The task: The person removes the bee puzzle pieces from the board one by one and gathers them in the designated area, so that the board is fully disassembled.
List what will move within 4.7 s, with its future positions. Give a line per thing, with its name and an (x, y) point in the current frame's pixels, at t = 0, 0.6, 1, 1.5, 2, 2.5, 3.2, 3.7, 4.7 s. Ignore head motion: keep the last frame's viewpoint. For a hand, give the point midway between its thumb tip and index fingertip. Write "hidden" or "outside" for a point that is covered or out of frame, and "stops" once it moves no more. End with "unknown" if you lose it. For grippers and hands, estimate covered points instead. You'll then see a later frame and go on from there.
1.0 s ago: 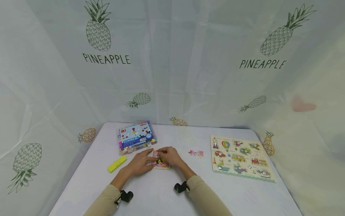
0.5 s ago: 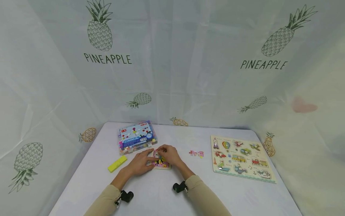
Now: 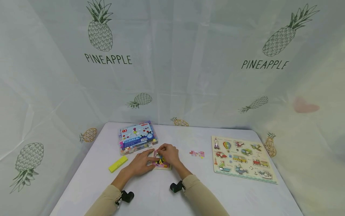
pink corner puzzle piece: (156, 154) (156, 153) (157, 152) (168, 149) (182, 151) (185, 151) (186, 152) (187, 153) hidden
right hand: (158, 152) (158, 152) (158, 151) (171, 149) (184, 150) (188, 152) (190, 153) (190, 152) (174, 157)

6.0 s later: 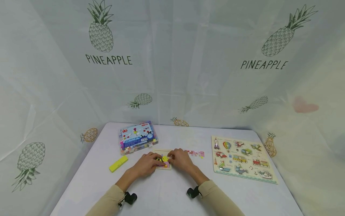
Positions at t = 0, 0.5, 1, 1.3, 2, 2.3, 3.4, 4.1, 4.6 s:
yellow bee head puzzle piece: (166, 159) (166, 159) (166, 159) (166, 159) (166, 158) (166, 158) (188, 156) (201, 160) (201, 160)
right hand: (168, 161) (169, 160) (168, 160) (168, 160) (169, 159) (169, 159) (192, 156) (205, 161) (205, 162)

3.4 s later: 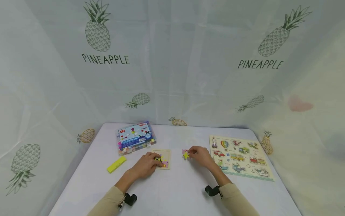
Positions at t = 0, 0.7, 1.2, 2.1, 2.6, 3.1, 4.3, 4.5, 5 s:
yellow bee head puzzle piece: (187, 155) (199, 160) stops
right hand: (190, 156) (203, 160) (203, 161) (203, 161) (184, 159) (163, 159) (160, 160) stops

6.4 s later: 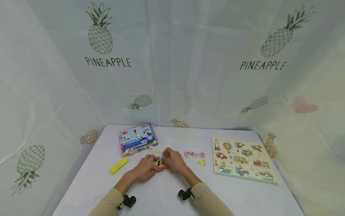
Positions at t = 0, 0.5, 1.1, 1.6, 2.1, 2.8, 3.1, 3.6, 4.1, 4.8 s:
bee wing and stripes puzzle piece: (162, 160) (165, 159) (185, 160) (193, 161) (194, 161) stops
right hand: (163, 159) (166, 156) (186, 157) (195, 158) (197, 161) (197, 161) (197, 160) (195, 161) stops

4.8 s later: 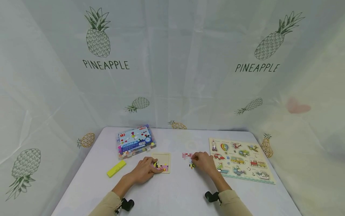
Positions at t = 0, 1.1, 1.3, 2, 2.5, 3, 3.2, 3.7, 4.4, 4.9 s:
pink bee tail puzzle piece: (156, 164) hidden hidden (155, 163) (155, 163) (155, 163) (155, 163) (156, 163) (180, 163) (183, 162)
left hand: (158, 174) (157, 171) (156, 171) (155, 165) stops
right hand: (193, 163) (165, 163) (161, 163) (157, 164) (157, 164) (157, 162) (157, 162) (159, 163) (183, 164) (186, 163)

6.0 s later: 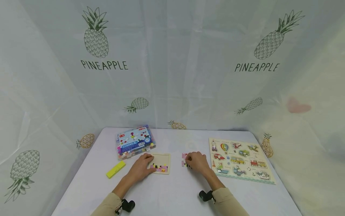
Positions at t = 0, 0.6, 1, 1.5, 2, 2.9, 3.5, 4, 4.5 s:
pink and orange corner puzzle piece: (164, 170) (164, 170) (164, 170) (164, 170) (164, 170) (164, 170) (164, 169) (176, 164) (200, 170)
right hand: (188, 164) (188, 164) (187, 166) (183, 165) (168, 170) (165, 169) (165, 169) (178, 163) (202, 168)

